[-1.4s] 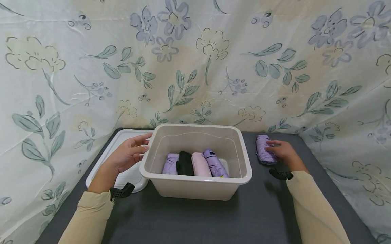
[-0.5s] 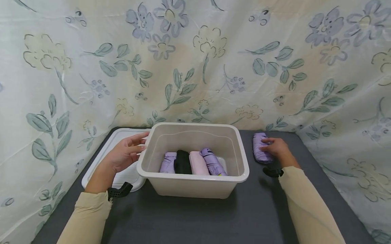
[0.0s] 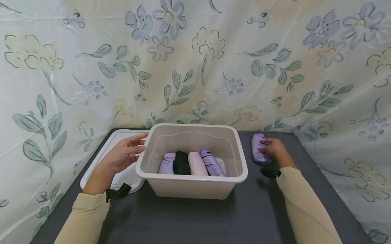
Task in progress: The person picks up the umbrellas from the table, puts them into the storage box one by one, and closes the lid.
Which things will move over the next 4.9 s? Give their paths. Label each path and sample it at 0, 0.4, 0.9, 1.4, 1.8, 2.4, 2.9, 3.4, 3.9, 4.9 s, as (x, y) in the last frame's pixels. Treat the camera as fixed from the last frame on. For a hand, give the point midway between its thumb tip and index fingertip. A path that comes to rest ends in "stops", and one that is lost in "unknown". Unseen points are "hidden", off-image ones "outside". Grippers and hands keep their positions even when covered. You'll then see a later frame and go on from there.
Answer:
light purple folded umbrella: (260, 148) (260, 149) (260, 149) (260, 148) (260, 148) (259, 150) (257, 154) (256, 156) (257, 157) (260, 148)

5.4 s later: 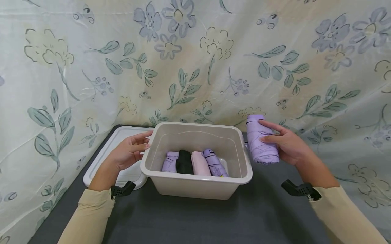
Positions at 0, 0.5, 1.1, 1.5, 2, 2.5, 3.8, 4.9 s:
light purple folded umbrella: (261, 140) (246, 140) (230, 147) (225, 152) (221, 161) (220, 162) (220, 163) (224, 164)
right hand: (260, 129) (242, 130) (224, 140) (218, 145) (215, 153) (215, 154) (215, 155) (221, 152)

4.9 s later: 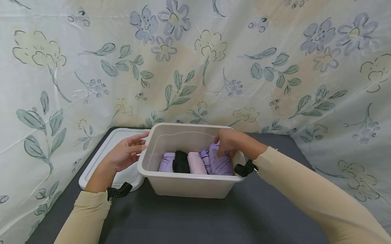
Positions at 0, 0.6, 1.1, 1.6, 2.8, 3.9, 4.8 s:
left hand: (149, 139) (147, 140) (141, 143) (131, 147) (126, 152) stops
right hand: (217, 150) (219, 142) (231, 144) (236, 158) (234, 182) stops

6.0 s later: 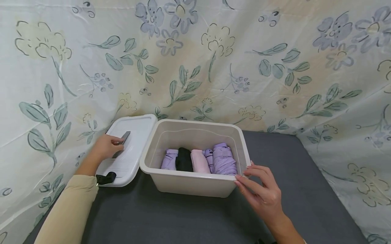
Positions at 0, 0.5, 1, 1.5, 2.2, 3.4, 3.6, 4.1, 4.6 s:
white box lid with gray handle: (123, 147) (119, 143) (121, 138) (127, 137) (140, 134) (174, 130) (177, 131) (188, 134) (193, 140)
left hand: (124, 144) (120, 140) (120, 135) (126, 133) (139, 128) (175, 127) (179, 127) (190, 133) (196, 138)

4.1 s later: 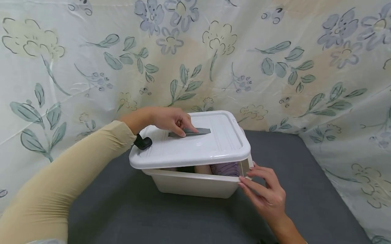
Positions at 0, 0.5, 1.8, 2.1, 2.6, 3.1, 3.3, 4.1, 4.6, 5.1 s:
white box lid with gray handle: (190, 137) (195, 142) (198, 148) stops
left hand: (192, 134) (198, 140) (202, 145) (201, 147) (201, 148) (200, 147) (196, 143) (165, 125) stops

